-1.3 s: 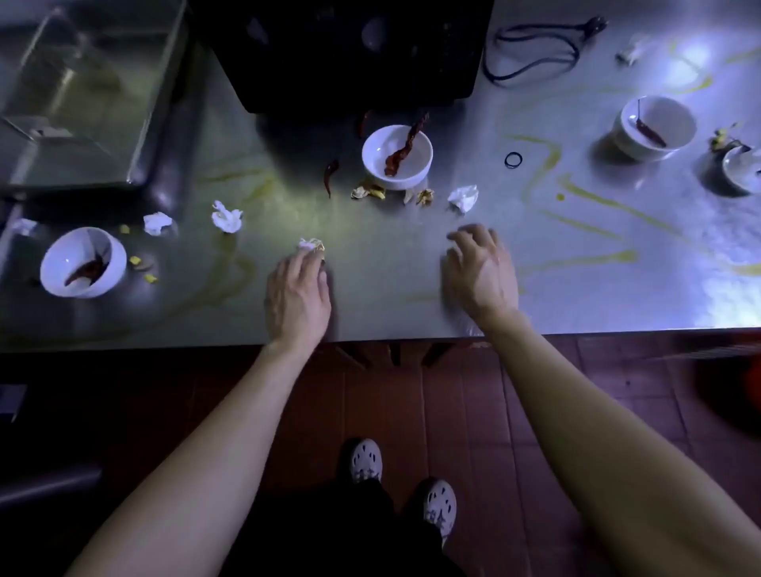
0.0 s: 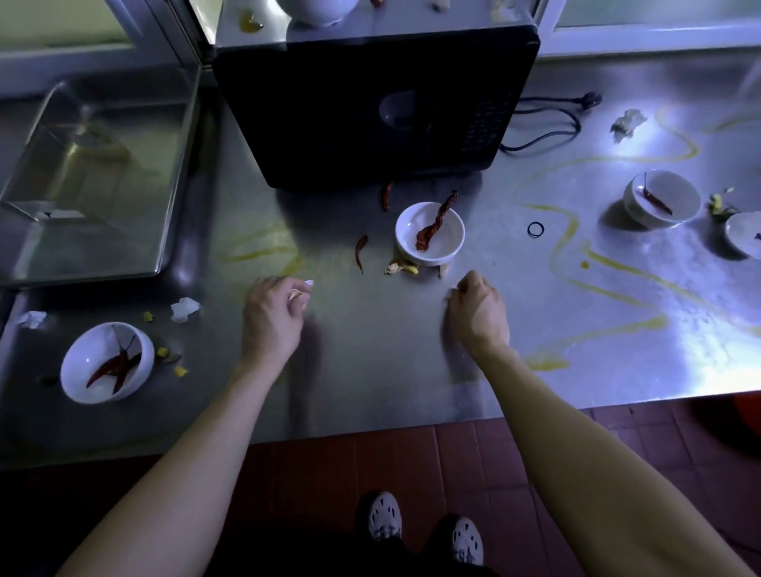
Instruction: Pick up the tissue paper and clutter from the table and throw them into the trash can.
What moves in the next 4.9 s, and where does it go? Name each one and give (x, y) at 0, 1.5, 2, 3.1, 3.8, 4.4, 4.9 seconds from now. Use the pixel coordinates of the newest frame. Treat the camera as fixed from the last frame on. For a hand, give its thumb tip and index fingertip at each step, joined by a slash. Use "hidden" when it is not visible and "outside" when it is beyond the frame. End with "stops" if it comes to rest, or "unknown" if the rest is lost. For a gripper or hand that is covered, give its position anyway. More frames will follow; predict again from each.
crumpled stained tissue: (304, 285) (162, 332) (48, 330) (468, 285) (683, 217) (633, 152) (718, 171)
crumpled white tissue: hidden (227, 303) hidden (605, 324) outside hidden hidden
crumpled white tissue: (749, 226) (749, 226) (749, 226) (749, 226) (749, 226) outside outside
left hand: (296, 300)/(304, 294) (152, 325)/(156, 317) (35, 328)/(31, 318) (451, 289)/(478, 292) (706, 216)/(678, 224) (650, 149)/(639, 150) (618, 132)/(606, 133)
right hand: (460, 291)/(465, 296) (242, 310)/(233, 307) (194, 314)/(196, 318) (592, 336)/(588, 330) outside (759, 233)/(751, 240) outside

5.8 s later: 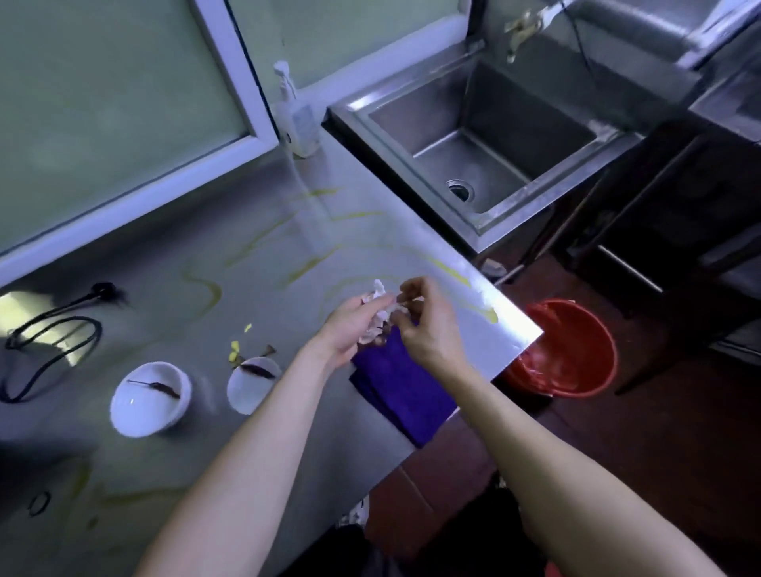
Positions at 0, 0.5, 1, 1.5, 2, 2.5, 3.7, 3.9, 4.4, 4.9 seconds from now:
crumpled stained tissue: (378, 312) (534, 305) (550, 340) (538, 378) stops
red bucket with liner: (564, 349) (564, 349) (564, 349) (558, 348) (564, 363) (582, 362) stops
small white dish: (253, 385) (253, 385) hidden hidden hidden hidden (250, 387) (244, 406) stops
yellow and brown food scraps: (235, 352) (235, 352) (235, 352) (235, 352) (235, 352) (235, 352) (235, 352) (235, 352) (235, 352) (253, 356)
red chili pepper: (257, 370) (257, 370) hidden hidden hidden hidden (253, 372) (245, 393) stops
left hand: (396, 293)/(393, 306) (569, 305)/(568, 308) (568, 345)/(566, 333) (510, 336)/(503, 338) (513, 362)/(507, 364) (556, 367)/(549, 361) (222, 406)/(216, 401) (225, 422)/(218, 416) (224, 382)/(216, 368) (246, 363)/(242, 355)
right hand: (401, 313)/(403, 296) (601, 317)/(607, 316) (608, 369)/(620, 381) (544, 365)/(542, 365) (555, 407)/(546, 395) (602, 399)/(599, 392) (274, 360)/(271, 353) (282, 374)/(275, 375) (274, 343)/(277, 344) (260, 333)/(265, 331)

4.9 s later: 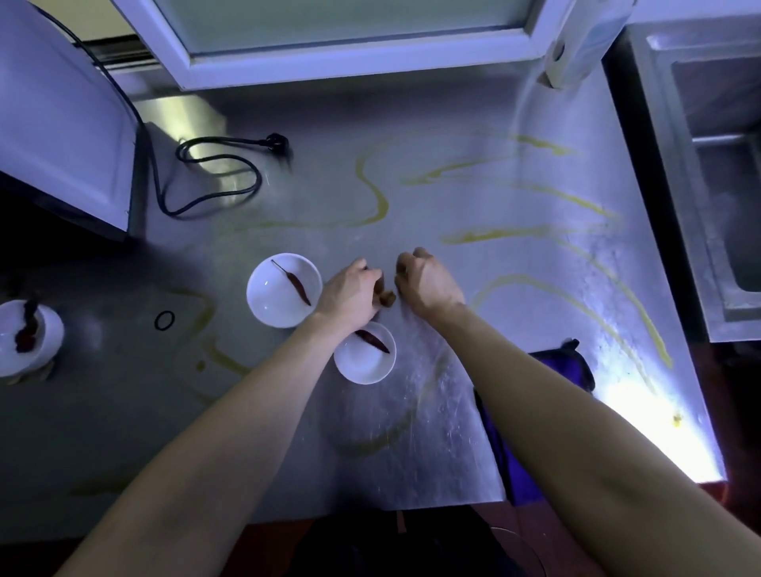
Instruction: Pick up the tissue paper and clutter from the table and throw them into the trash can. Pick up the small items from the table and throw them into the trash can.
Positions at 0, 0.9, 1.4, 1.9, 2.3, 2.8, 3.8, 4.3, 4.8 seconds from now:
yellow and brown food scraps: (385, 296) (338, 274) hidden hidden hidden hidden hidden hidden hidden
left hand: (377, 300)/(376, 290) (337, 267)/(339, 262) (364, 289)/(357, 292) (365, 304)/(361, 300) (449, 315)/(444, 313) (717, 518)/(712, 512) (660, 484)/(663, 473) (722, 545)/(710, 523) outside
right hand: (404, 277)/(407, 277) (385, 305)/(382, 294) (405, 307)/(404, 306) (426, 308)/(427, 305) (486, 353)/(489, 350) outside (691, 552)/(687, 549) outside (315, 566)/(314, 540)

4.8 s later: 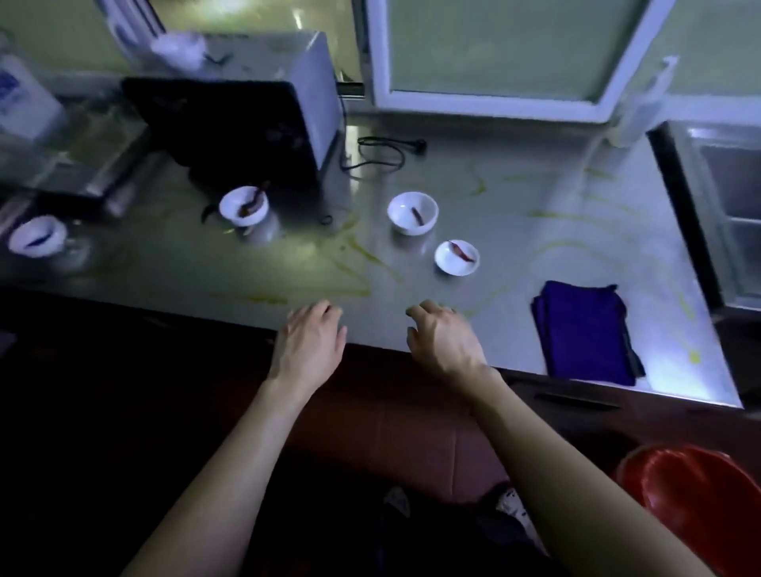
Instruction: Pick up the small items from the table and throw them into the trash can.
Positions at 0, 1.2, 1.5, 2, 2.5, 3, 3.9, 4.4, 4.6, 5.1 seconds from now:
black rubber band: (326, 219) (333, 231) (339, 199) (352, 159) stops
white bowl with long dried chili: (244, 206) (244, 206) (244, 206) (244, 206) (258, 196) stops
garlic and ginger scraps: hidden hidden hidden hidden (233, 232) (238, 236) (207, 212) (215, 167) (215, 139) (199, 176)
left hand: (341, 327)/(335, 318) (253, 234)/(261, 221) (263, 224)/(272, 218) (268, 220)/(271, 210) (218, 232)/(217, 224) (237, 243)/(239, 236) (211, 207)/(209, 204) (218, 163)/(221, 159) (216, 131)/(224, 130) (206, 176)/(199, 165)
right hand: (415, 329)/(415, 320) (333, 229)/(337, 232) (338, 196)/(340, 200) (343, 179)/(342, 186) (269, 199)/(269, 202) (255, 238)/(258, 231) (216, 198)/(225, 205) (240, 120)/(245, 124) (251, 68)/(259, 63) (186, 141)/(189, 138)

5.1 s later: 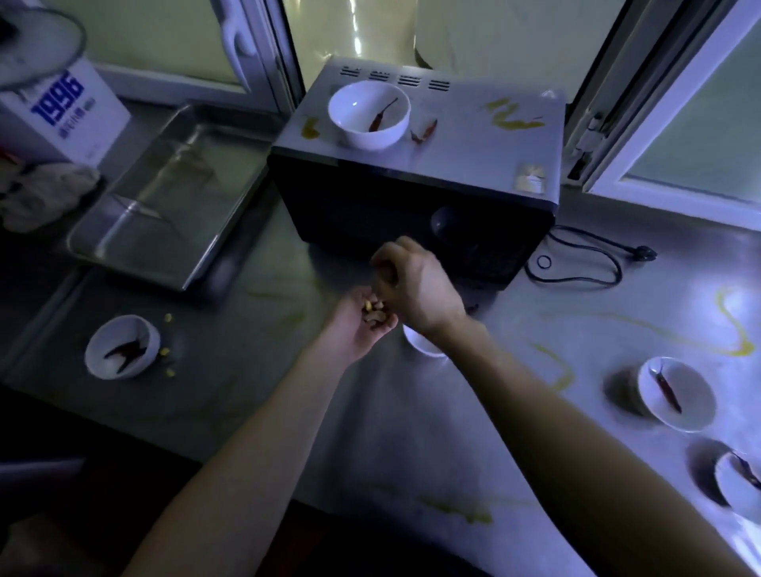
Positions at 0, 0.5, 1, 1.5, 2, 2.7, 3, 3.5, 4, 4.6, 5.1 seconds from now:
garlic and ginger scraps: (375, 310) (178, 394) hidden hidden hidden (76, 346) hidden hidden hidden (45, 305) (294, 402)
small yellow food bits: (167, 359) (167, 359) (169, 359) (172, 359) (176, 364) (144, 319) (145, 317) (146, 314) (146, 311) (198, 324) (439, 504)
left hand: (373, 300)/(380, 299) (187, 376)/(173, 386) (111, 359)/(112, 394) (90, 371)/(95, 393) (74, 352)/(54, 361) (93, 332)/(73, 338) (88, 306)/(68, 323) (90, 330)/(84, 329) (106, 342)/(92, 333) (63, 275)/(48, 297) (314, 386)/(303, 387)
right hand: (379, 277)/(379, 268) (222, 378)/(226, 359) (174, 380)/(178, 351) (169, 371)/(178, 359) (175, 366)/(181, 361) (147, 323)/(151, 313) (174, 324)/(181, 327) (126, 317)/(118, 304) (153, 314)/(152, 313) (199, 330)/(199, 326) (432, 498)/(435, 497)

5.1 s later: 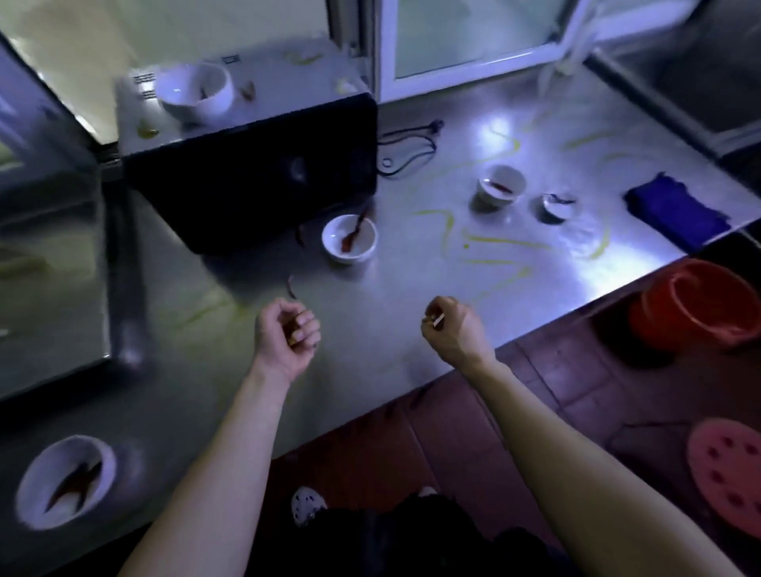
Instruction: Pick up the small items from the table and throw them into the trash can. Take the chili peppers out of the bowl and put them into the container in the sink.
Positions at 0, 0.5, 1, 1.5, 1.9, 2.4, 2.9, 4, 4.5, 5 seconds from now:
garlic and ginger scraps: (294, 332) (514, 270) hidden hidden hidden hidden hidden hidden hidden hidden
small yellow food bits: (435, 319) (617, 292) outside outside outside (749, 294) hidden hidden hidden hidden
red chili pepper: (560, 200) (560, 200) (560, 200) (560, 200) (560, 200) (560, 200) (560, 200) (560, 200) (542, 205) (550, 178)
left hand: (299, 312)/(292, 317) (521, 253)/(522, 262) (719, 234)/(698, 242) outside (728, 302)/(721, 293) (669, 305)/(672, 295) (714, 286)/(711, 279) (570, 231)/(558, 220) (500, 218)/(493, 215) (528, 203)/(520, 200)
right hand: (429, 324)/(430, 322) (612, 298)/(613, 295) outside outside outside (749, 293)/(753, 292) (759, 308)/(755, 304) (620, 198)/(610, 199) (546, 201)/(545, 206) (554, 174)/(554, 177)

